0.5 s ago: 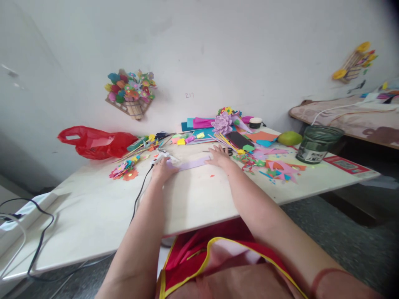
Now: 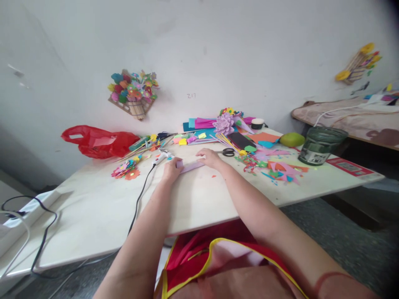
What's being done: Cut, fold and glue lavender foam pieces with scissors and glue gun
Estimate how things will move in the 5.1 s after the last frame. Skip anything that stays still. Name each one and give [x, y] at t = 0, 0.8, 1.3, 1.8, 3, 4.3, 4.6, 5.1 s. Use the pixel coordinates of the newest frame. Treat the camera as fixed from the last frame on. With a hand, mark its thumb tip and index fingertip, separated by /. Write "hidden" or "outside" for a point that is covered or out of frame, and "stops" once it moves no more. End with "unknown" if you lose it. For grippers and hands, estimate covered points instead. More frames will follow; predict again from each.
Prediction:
left hand: [182, 167]/[182, 161] [186, 170]/[182, 170] [184, 172]/[181, 172] [183, 171]/[179, 173] [182, 172]/[176, 165] [178, 167]/[173, 159] stops
right hand: [198, 161]/[196, 157] [191, 170]/[192, 169] [191, 170]/[193, 169] [189, 169]/[195, 169] [186, 171]/[192, 159] [182, 171]/[190, 158] stops

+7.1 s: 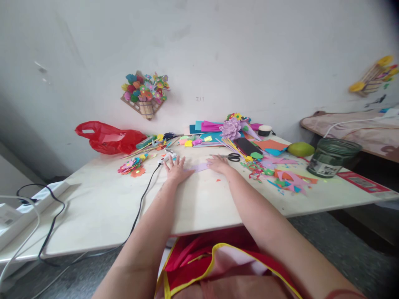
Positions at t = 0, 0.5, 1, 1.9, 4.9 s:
white corded hot glue gun: [169, 155] [169, 155] [169, 155] [164, 158] [214, 147]
left hand: [194, 170]/[184, 158] [190, 169]/[181, 156] [166, 164]/[162, 159] [162, 158]/[161, 162] [219, 132]/[219, 130]
right hand: [207, 165]/[206, 160] [207, 166]/[204, 163] [208, 167]/[204, 163] [199, 168]/[198, 168] [207, 155]/[208, 153]

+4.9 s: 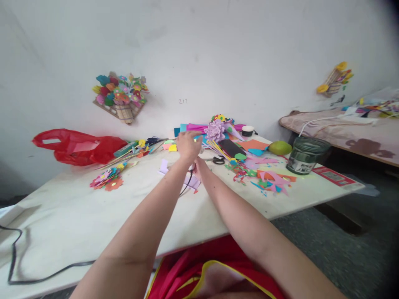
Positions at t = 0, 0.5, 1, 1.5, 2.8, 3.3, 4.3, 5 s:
lavender foam strip: [186, 178] [181, 178] [175, 181] [173, 180] [176, 176] stops
left hand: [200, 137]/[200, 134] [176, 174]/[170, 174] [178, 172]/[180, 166] [174, 173]/[178, 171] [173, 173]/[171, 172] stops
right hand: [190, 161]/[191, 159] [192, 159]/[193, 159] [189, 153]/[189, 156] [189, 160]/[188, 158] [187, 161]/[192, 163] [185, 162]/[192, 166] stops

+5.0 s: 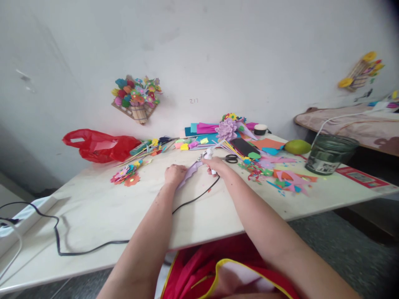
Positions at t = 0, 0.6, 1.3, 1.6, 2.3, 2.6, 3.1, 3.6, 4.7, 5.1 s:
left hand: [187, 170]/[186, 170] [187, 170]/[186, 170] [187, 170]/[187, 170] [187, 170]/[187, 169] [179, 176]/[180, 175] stops

